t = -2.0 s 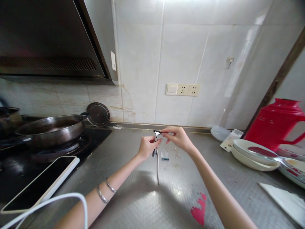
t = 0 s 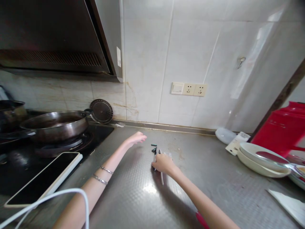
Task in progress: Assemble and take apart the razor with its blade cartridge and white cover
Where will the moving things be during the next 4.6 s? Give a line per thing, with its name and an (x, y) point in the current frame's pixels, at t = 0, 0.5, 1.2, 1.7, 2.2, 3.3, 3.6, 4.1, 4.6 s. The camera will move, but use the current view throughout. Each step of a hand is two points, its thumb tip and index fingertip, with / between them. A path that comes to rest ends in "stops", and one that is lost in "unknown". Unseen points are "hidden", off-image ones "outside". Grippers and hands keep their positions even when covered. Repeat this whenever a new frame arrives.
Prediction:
teal razor blade cartridge: (154, 145) (154, 145) (155, 145) (158, 142) (164, 143) (168, 155) stops
left hand: (147, 137)/(145, 137) (147, 144)/(149, 143) (152, 145)/(153, 146) (155, 144)/(156, 144) (161, 144)/(162, 143) (152, 139)/(152, 138) (152, 139)/(152, 139) (152, 140)/(152, 140) (152, 140)/(152, 141)
right hand: (155, 163)/(157, 162) (162, 149)/(165, 155) (170, 142)/(172, 148) (168, 141)/(167, 140) (168, 144)/(166, 144) (174, 156)/(171, 157) (173, 155)/(170, 154) (170, 156)/(168, 156) (170, 157)/(168, 157)

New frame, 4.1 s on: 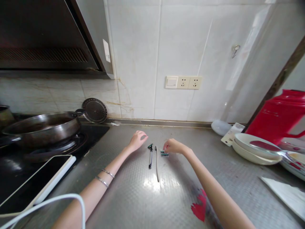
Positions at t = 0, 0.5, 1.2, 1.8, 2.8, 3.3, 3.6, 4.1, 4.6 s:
black and silver razor handle: (151, 157) (151, 157) (151, 157) (151, 157) (161, 151) (202, 161) (203, 162) (207, 168) (207, 168)
dark razor blade cartridge: (150, 146) (150, 146) (150, 146) (150, 146) (158, 141) (194, 148) (194, 148) hidden hidden
white toothbrush: (157, 163) (157, 163) (157, 163) (157, 163) (157, 163) (157, 162) (157, 162) (165, 155) (191, 155)
left hand: (147, 137)/(147, 137) (147, 137)/(147, 138) (148, 138)/(147, 139) (145, 129)/(146, 130) (144, 147)/(143, 153) unknown
right hand: (166, 152)/(164, 151) (166, 152)/(164, 153) (166, 152)/(164, 153) (158, 148)/(162, 153) (163, 153)/(165, 158) (202, 161)/(205, 168) (200, 161)/(206, 168) (193, 152)/(198, 159) (189, 153)/(192, 160)

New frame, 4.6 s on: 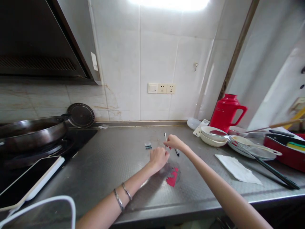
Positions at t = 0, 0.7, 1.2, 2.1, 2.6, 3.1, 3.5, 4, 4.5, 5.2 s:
teal razor blade cartridge: (148, 146) (148, 146) (148, 146) (162, 148) (185, 145) (186, 148) stops
white toothbrush: (166, 144) (182, 150) (181, 149) (174, 149) stops
clear plastic cartridge case: (148, 146) (148, 146) (148, 145) (162, 147) (185, 145) (186, 148) stops
left hand: (166, 152)/(164, 155) (147, 149)/(145, 142) (146, 150)/(146, 141) (163, 155)/(163, 141) (137, 144)/(140, 140) (118, 141)/(121, 140) (115, 143)/(119, 141) (118, 145)/(122, 143) (121, 147)/(125, 148) (121, 147)/(125, 148)
right hand: (166, 143)/(168, 148) (181, 148)/(185, 151) (180, 148)/(184, 152) (166, 154)/(160, 145) (188, 150)/(184, 143) (190, 152)/(185, 146) (179, 142)/(178, 140) (154, 147)/(157, 150) (155, 147)/(157, 151) (159, 142)/(161, 146)

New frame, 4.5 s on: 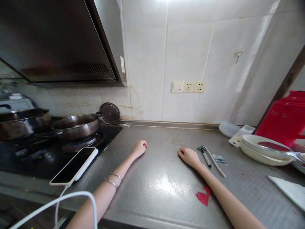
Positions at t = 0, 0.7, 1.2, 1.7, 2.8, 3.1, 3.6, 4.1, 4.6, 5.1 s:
black and silver razor handle: (206, 158) (206, 158) (206, 158) hidden (166, 146) (159, 149) stops
dark razor blade cartridge: (200, 148) (200, 148) (200, 148) hidden (162, 138) (157, 140) stops
white toothbrush: (213, 161) (213, 161) (213, 161) (213, 161) (213, 161) (213, 161) (213, 161) (215, 161) (205, 154) (167, 152)
left hand: (144, 146)/(147, 147) (143, 146)/(147, 147) (143, 146)/(147, 145) (142, 147)/(147, 146) (170, 145)/(166, 152) (161, 145)/(159, 149) stops
right hand: (180, 151)/(182, 156) (185, 146)/(186, 151) (207, 159)/(209, 162) unknown

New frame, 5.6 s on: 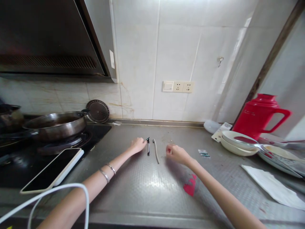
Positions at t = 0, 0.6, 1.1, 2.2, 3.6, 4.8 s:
black and silver razor handle: (149, 147) (149, 147) (149, 147) (149, 147) (149, 148) (141, 140)
dark razor blade cartridge: (148, 139) (148, 139) (148, 139) (148, 139) (149, 139) (144, 132)
teal razor blade cartridge: (204, 154) (205, 153) (196, 148) (160, 146) stops
clear plastic cartridge case: (204, 153) (204, 152) (196, 149) (160, 146) stops
left hand: (146, 141)/(143, 145) (135, 136)/(132, 141) (143, 138)/(140, 139) (144, 139)/(145, 141) (150, 144)/(148, 146) (143, 132)/(144, 136)
right hand: (169, 152)/(168, 153) (210, 156)/(200, 146) (200, 152)/(195, 143) (164, 151)/(159, 141) (184, 138)/(186, 141) (161, 149)/(161, 141)

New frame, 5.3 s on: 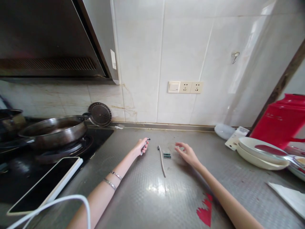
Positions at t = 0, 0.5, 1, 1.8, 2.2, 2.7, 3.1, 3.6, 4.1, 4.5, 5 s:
black and silver razor handle: (144, 147) (144, 148) (145, 148) (152, 147) (152, 140) (156, 137) (159, 136) stops
dark razor blade cartridge: (148, 139) (149, 141) (143, 135) stops
white toothbrush: (162, 161) (162, 161) (162, 161) (162, 158) (172, 141) (185, 120) (180, 129) (174, 132) stops
left hand: (147, 139)/(148, 143) (148, 141)/(148, 145) (149, 141)/(149, 145) (157, 143)/(155, 142) (159, 138)/(156, 135) (162, 137)/(162, 136) (164, 138)/(164, 138) (164, 139)/(166, 138) stops
right hand: (177, 149)/(175, 145) (193, 146)/(191, 145) (193, 147)/(191, 147) (162, 164)/(165, 166) (174, 144)/(177, 153) (193, 126)/(191, 129) (187, 129)/(180, 128) (182, 130)/(177, 128) stops

